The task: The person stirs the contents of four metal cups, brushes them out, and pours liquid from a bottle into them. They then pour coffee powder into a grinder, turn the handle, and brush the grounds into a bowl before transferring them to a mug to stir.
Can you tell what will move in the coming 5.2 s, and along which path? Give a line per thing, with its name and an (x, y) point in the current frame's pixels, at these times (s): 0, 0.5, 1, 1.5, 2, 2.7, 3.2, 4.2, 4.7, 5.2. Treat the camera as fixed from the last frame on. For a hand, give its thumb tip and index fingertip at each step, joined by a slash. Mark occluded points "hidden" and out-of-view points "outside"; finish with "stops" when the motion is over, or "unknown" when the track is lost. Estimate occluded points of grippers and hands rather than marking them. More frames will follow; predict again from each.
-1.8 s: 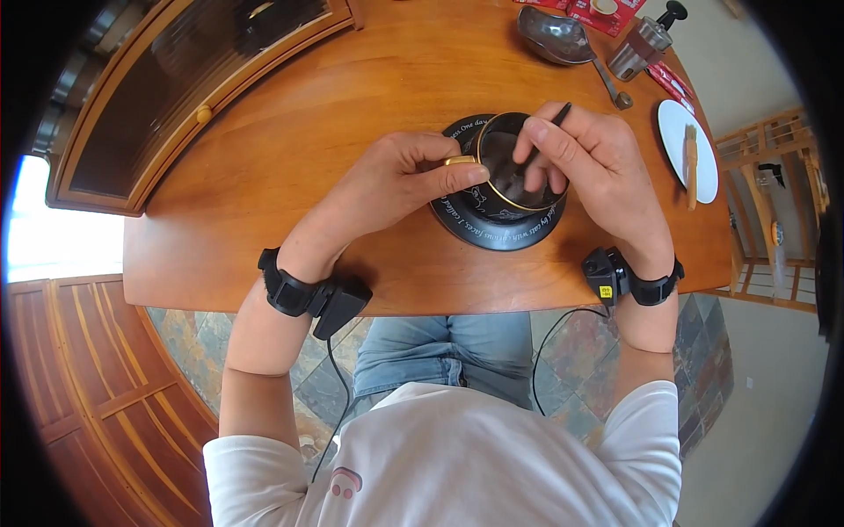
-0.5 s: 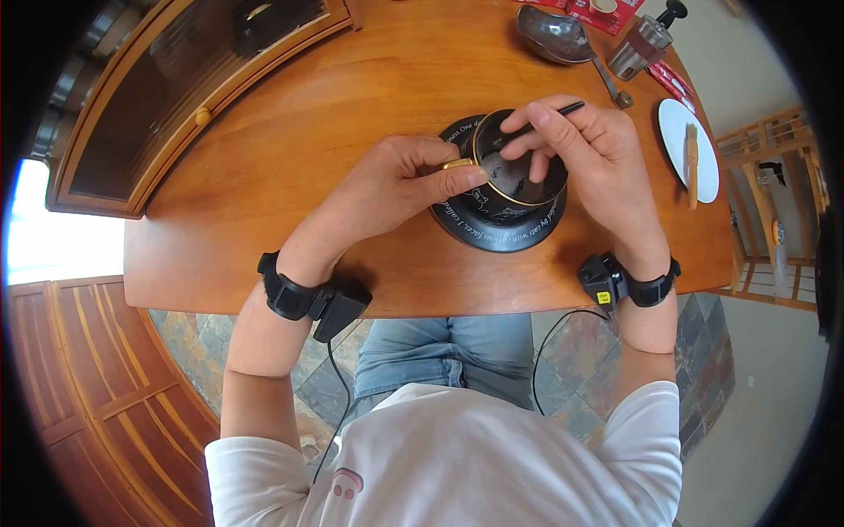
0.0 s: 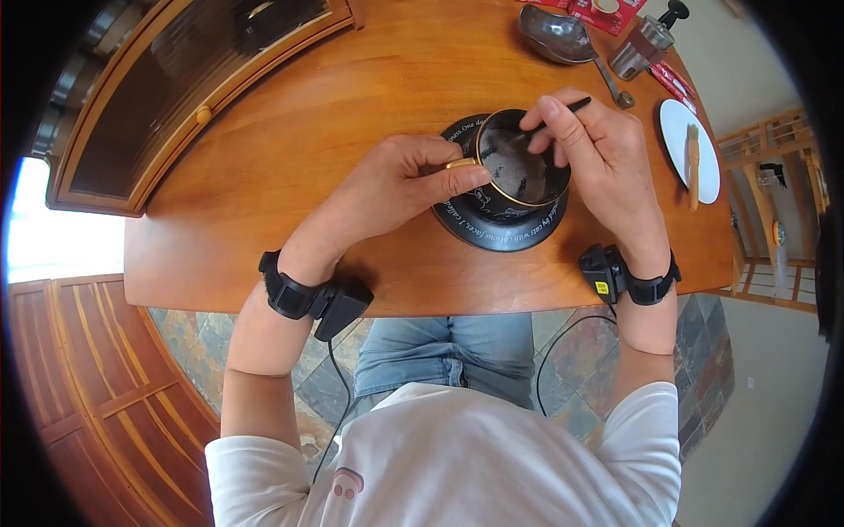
small black stirring spoon: (543, 125) (556, 130) (555, 129) (533, 132) (534, 136) (548, 122) (557, 142) (534, 143) (555, 141) (559, 156)
right hand: (545, 100)/(543, 126) (550, 102)/(555, 137) (552, 102)/(553, 125) (532, 121)/(529, 132) (527, 117)/(522, 153) (546, 101)/(544, 119) (548, 110)/(554, 140) (532, 140)/(520, 149) (543, 115)/(555, 139) (543, 135)/(548, 176)

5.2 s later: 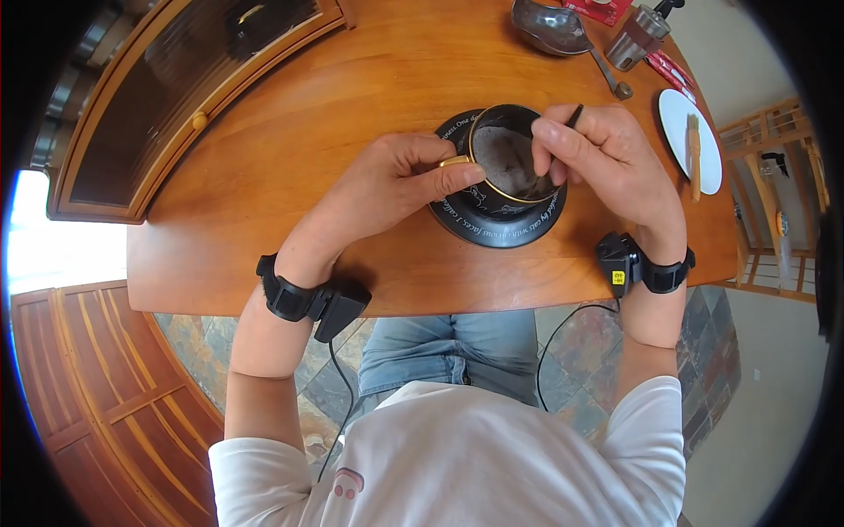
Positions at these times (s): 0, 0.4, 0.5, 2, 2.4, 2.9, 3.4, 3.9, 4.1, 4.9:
small black stirring spoon: (554, 149) (528, 133) (533, 148) (554, 144) (545, 147) (542, 142) (543, 135) (527, 140) (531, 122) (538, 140)
right hand: (536, 128)/(544, 169) (522, 120)/(519, 138) (527, 130)/(521, 155) (536, 125)/(547, 158) (532, 125)/(535, 158) (529, 126)/(523, 146) (527, 123)/(546, 127) (514, 120)/(512, 151) (529, 113)/(528, 121) (527, 113)/(524, 158)

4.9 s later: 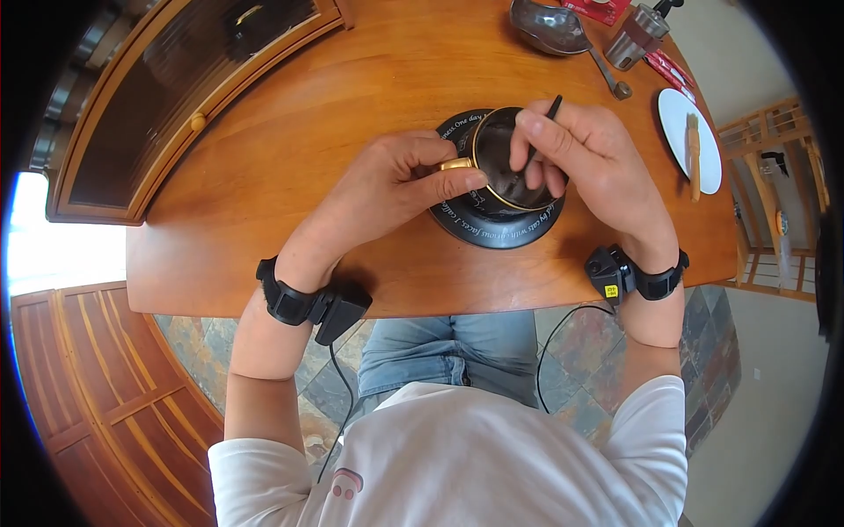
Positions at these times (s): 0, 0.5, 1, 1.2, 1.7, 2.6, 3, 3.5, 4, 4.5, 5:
small black stirring spoon: (537, 141) (549, 123) (535, 144) (537, 126) (550, 129) (533, 144) (544, 132) (531, 125) (546, 125) (539, 144) (546, 149)
right hand: (525, 113)/(523, 159) (535, 106)/(552, 133) (516, 128)/(520, 166) (530, 99)/(516, 143) (533, 104)/(531, 142) (515, 123)/(521, 165) (534, 106)/(536, 125) (529, 101)/(516, 135) (538, 111)/(544, 125) (524, 137)/(523, 161) (531, 137)/(535, 167)

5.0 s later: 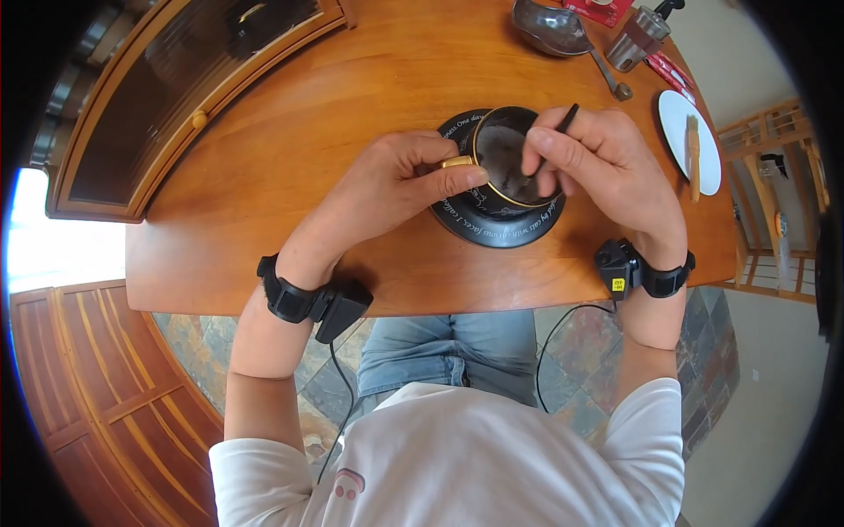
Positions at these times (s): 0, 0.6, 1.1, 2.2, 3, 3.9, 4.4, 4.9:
small black stirring spoon: (547, 149) (554, 133) (530, 137) (546, 125) (547, 154) (553, 131) (542, 129) (533, 123)
right hand: (533, 136)/(536, 166) (542, 114)/(551, 145) (521, 135)/(519, 143) (544, 109)/(541, 128) (537, 143)/(534, 174) (534, 112)/(542, 143) (533, 100)/(531, 133) (528, 110)/(527, 132)

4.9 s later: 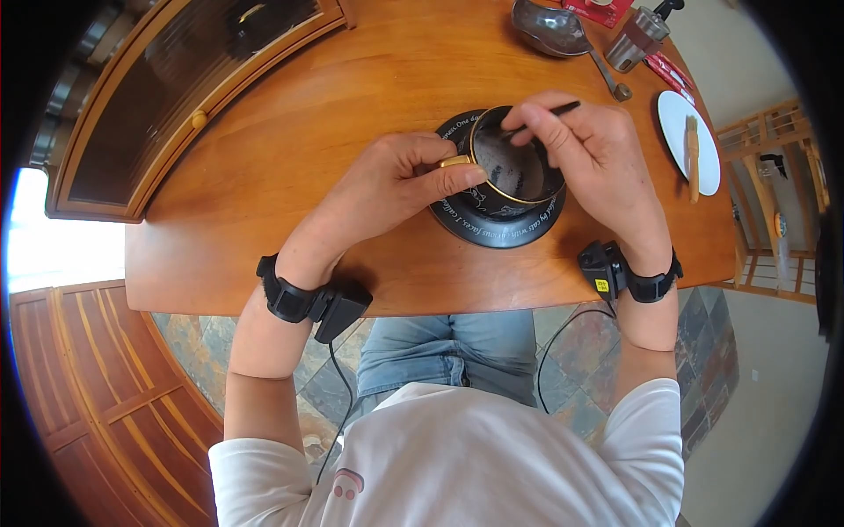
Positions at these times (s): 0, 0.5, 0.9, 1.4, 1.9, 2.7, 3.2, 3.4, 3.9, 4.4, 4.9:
small black stirring spoon: (531, 124) (554, 128) (543, 144) (535, 122) (551, 146) (559, 130) (532, 149) (537, 122) (530, 148) (530, 151) (539, 149)
right hand: (527, 110)/(526, 132) (538, 113)/(542, 137) (522, 124)/(522, 161) (525, 109)/(512, 135) (532, 119)/(540, 159) (543, 112)/(544, 145) (517, 137)/(516, 169) (534, 114)/(534, 119) (522, 134)/(518, 152) (515, 139)/(513, 160) (530, 131)/(527, 159)

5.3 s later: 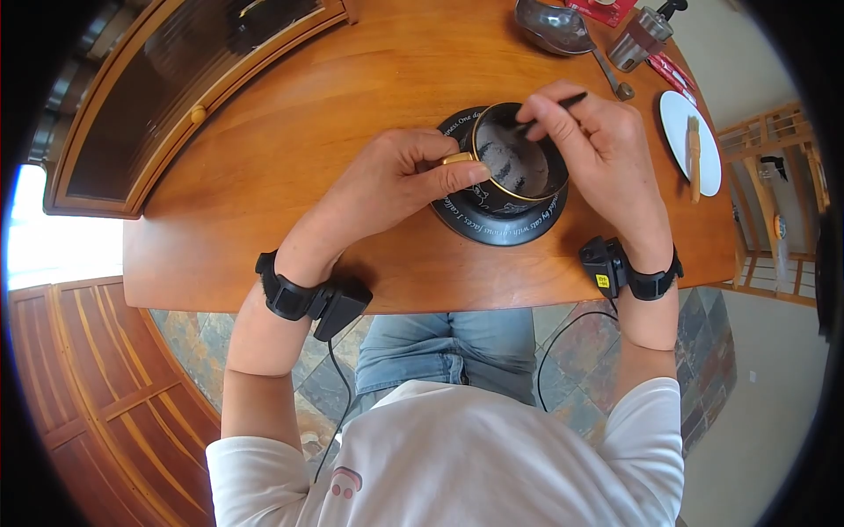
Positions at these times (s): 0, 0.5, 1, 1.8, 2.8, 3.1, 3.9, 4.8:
black mug with gold rim and handle: (518, 157) (519, 156) (519, 157) (510, 158) (521, 158) (521, 140) (510, 119) (517, 142)
small black stirring spoon: (543, 117) (536, 125) (537, 128) (537, 155) (552, 190) (580, 181) (547, 168) (530, 172)
left hand: (478, 175)/(448, 191) (477, 174)/(450, 189) (477, 174)/(451, 187) (469, 173)/(450, 191) (468, 173)/(459, 177) (464, 158)/(449, 161) (456, 144)/(438, 140) (462, 146)/(450, 167)
right hand: (532, 105)/(537, 123) (534, 116)/(534, 131) (526, 119)/(526, 151) (526, 148)/(527, 166) (575, 199)/(561, 181) (598, 213)/(585, 190) (580, 194)/(567, 172) (548, 194)/(533, 179)

